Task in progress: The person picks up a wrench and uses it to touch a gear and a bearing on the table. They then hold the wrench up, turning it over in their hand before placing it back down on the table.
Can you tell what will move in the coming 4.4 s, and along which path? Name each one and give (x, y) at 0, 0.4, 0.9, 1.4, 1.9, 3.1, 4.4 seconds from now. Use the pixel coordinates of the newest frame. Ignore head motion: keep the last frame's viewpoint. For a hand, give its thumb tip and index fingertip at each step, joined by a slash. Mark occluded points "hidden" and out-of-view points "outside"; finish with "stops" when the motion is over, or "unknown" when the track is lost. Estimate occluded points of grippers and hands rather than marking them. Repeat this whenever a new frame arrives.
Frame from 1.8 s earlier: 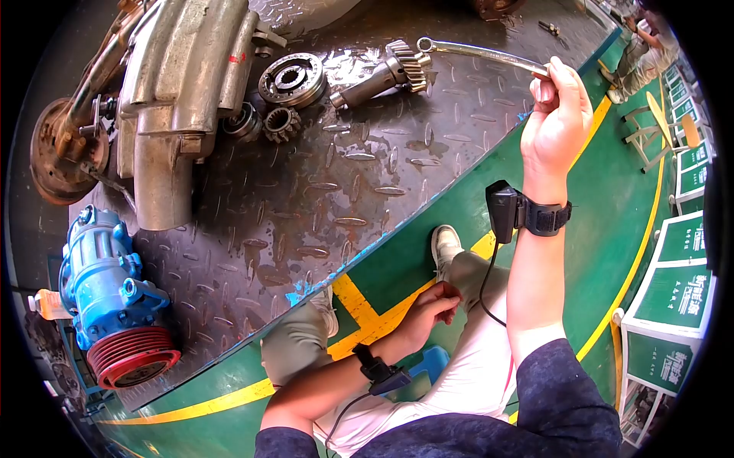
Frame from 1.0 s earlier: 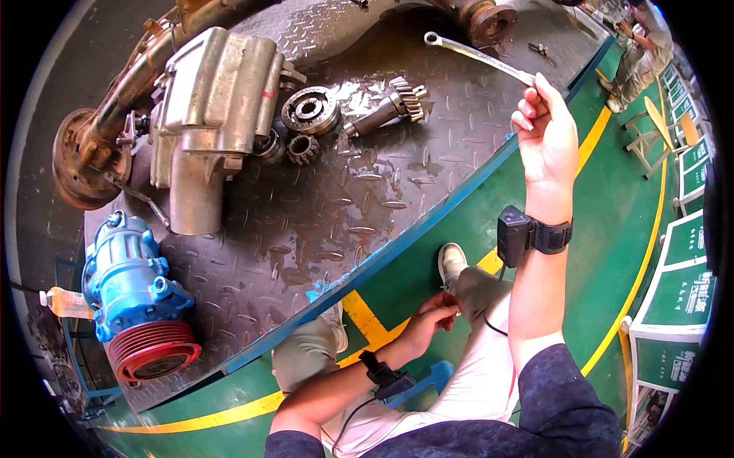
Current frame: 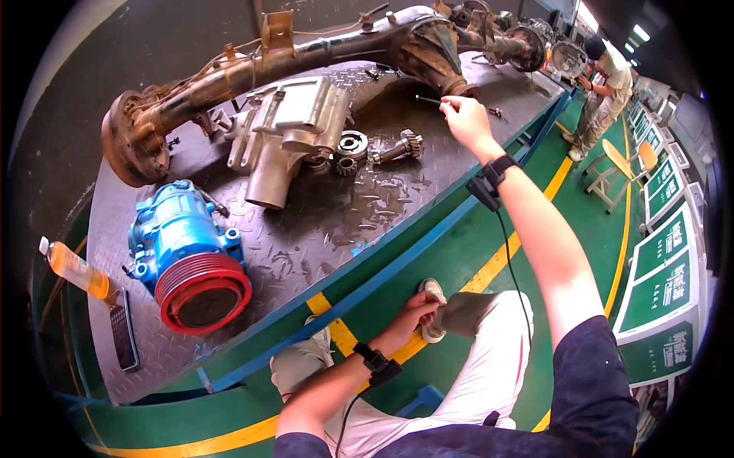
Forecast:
silver ring wrench: (432, 101) (426, 115) (431, 114) (422, 103) (420, 94) (418, 109) (450, 134)
left hand: (436, 304)/(439, 305) (416, 308)/(421, 307) (401, 306)/(404, 305) (412, 302)/(416, 301) (422, 294)/(426, 293) (430, 298)/(432, 295) (432, 309)/(435, 305)
right hand: (444, 104)/(443, 100) (438, 118)/(439, 119) (444, 115)/(443, 117) (433, 104)/(435, 103) (427, 96)/(430, 94) (444, 106)/(443, 110) (487, 138)/(483, 140)

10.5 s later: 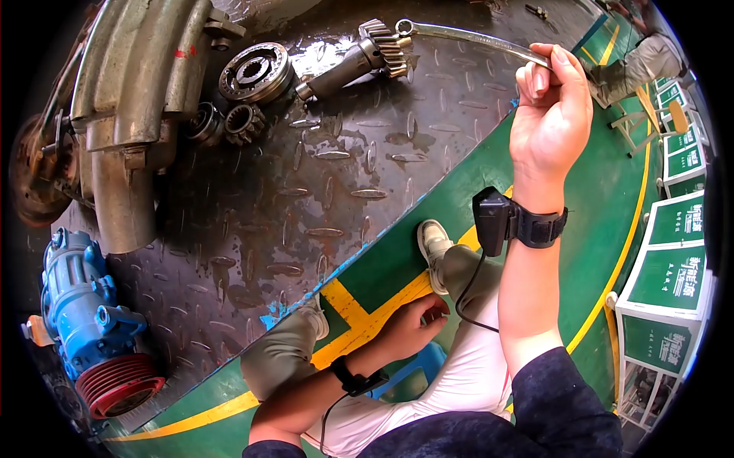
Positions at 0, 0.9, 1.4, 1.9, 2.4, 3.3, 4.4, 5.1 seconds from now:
silver ring wrench: (478, 38) (478, 37) (498, 13) (516, 21) (458, 4) outside outside (475, 32)
left hand: (447, 320)/(447, 314) (448, 322)/(449, 315) (447, 322)/(448, 314) (449, 325)/(449, 318) (449, 332)/(449, 322) (439, 336)/(440, 328) stops
right hand: (567, 53)/(539, 41) (564, 55)/(541, 42) (573, 54)/(550, 37) (551, 40)/(541, 27) (510, 1)/outside outside (505, 4)/(492, 7) (567, 71)/(542, 64)

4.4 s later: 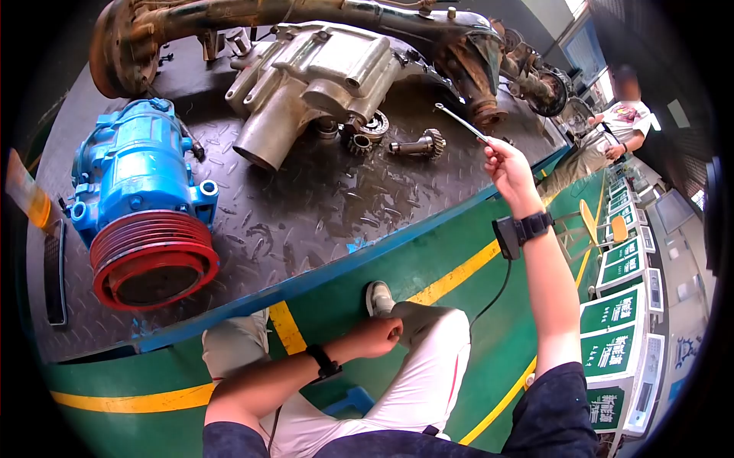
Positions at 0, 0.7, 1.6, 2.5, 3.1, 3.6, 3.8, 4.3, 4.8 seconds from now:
silver ring wrench: (462, 123) (476, 151) (473, 156) (481, 155) (474, 150) (472, 156) stops
right hand: (492, 140)/(486, 140) (509, 174)/(499, 170) (506, 177)/(498, 175) (507, 184)/(500, 181) (501, 176)/(493, 173) stops

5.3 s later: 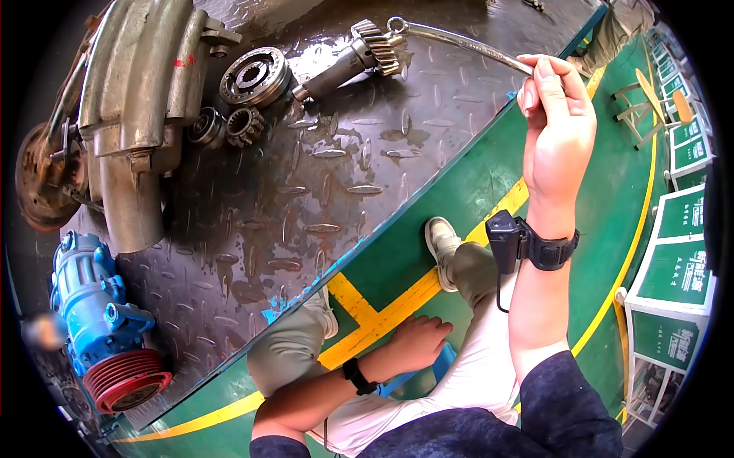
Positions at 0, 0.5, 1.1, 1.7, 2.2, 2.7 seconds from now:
silver ring wrench: (470, 42) (468, 43) (477, 26) (487, 10) outside outside

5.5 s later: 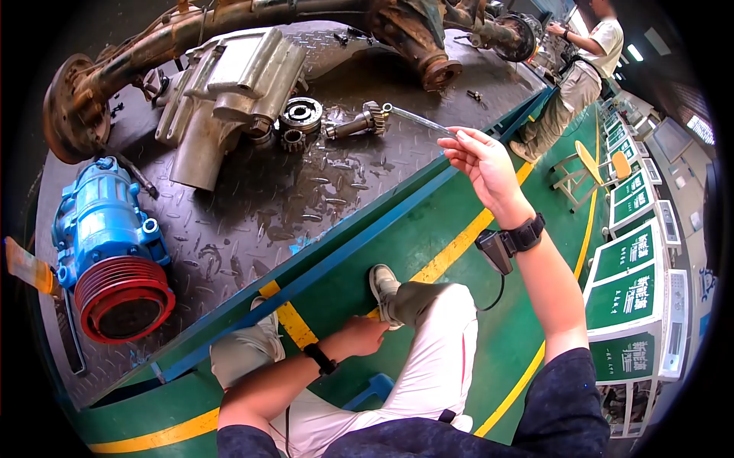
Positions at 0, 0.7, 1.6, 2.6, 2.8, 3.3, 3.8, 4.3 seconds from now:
silver ring wrench: (420, 120) (420, 120) (422, 153) (385, 155) (417, 133) (438, 130) stops
left hand: (380, 337)/(383, 331) (380, 338)/(383, 332) (365, 334)/(367, 326) (254, 383)/(250, 371) (242, 375)/(234, 362) (244, 372)/(245, 366) (249, 361)/(250, 352) (249, 359)/(251, 352)
right hand: (464, 134)/(451, 129) (463, 135)/(450, 131) (472, 180)/(456, 175) (427, 154)/(411, 152) (456, 148)/(440, 141) (468, 147)/(455, 139) stops

